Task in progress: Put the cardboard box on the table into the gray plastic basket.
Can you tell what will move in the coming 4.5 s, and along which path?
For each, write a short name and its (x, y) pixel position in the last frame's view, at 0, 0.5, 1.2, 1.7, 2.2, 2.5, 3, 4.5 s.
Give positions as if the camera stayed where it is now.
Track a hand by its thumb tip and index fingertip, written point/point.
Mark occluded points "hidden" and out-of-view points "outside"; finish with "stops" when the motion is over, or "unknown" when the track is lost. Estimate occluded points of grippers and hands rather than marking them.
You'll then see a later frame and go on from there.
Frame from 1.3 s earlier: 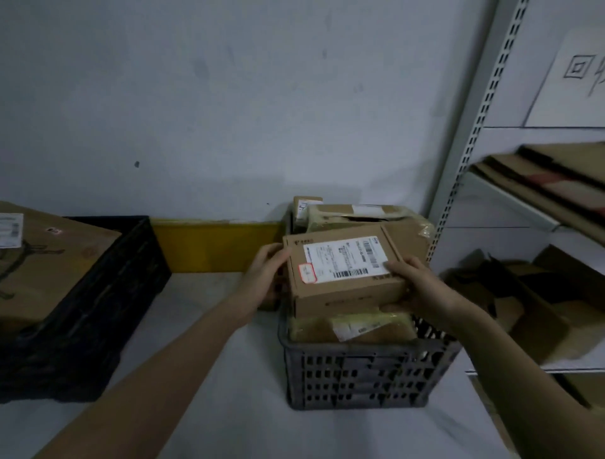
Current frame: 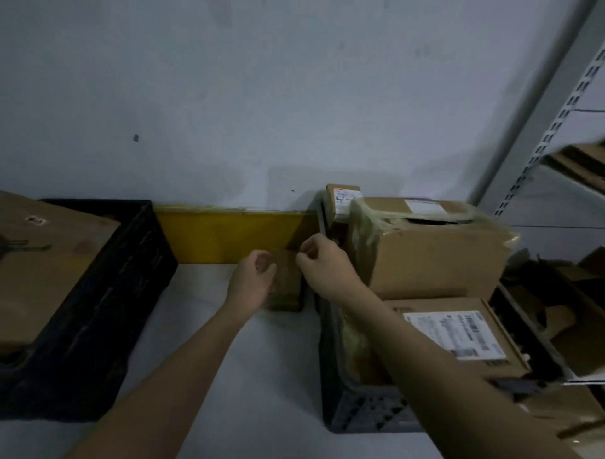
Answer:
small tape-wrapped cardboard box: (283, 280) (283, 280) (287, 270) (251, 244) (245, 206) (299, 205) (396, 149) (394, 198)
left hand: (274, 261)/(270, 251) (259, 284)/(251, 277) (261, 285)/(259, 274) (200, 222)/(202, 218) (207, 204)/(189, 211) (244, 193)/(240, 187) (380, 127)/(360, 125) (390, 202)/(380, 191)
right hand: (297, 251)/(298, 247) (289, 284)/(309, 284) (293, 275)/(298, 280) (272, 254)/(242, 278) (272, 227)/(302, 192) (353, 213)/(351, 208) (484, 140)/(458, 160) (425, 188)/(429, 178)

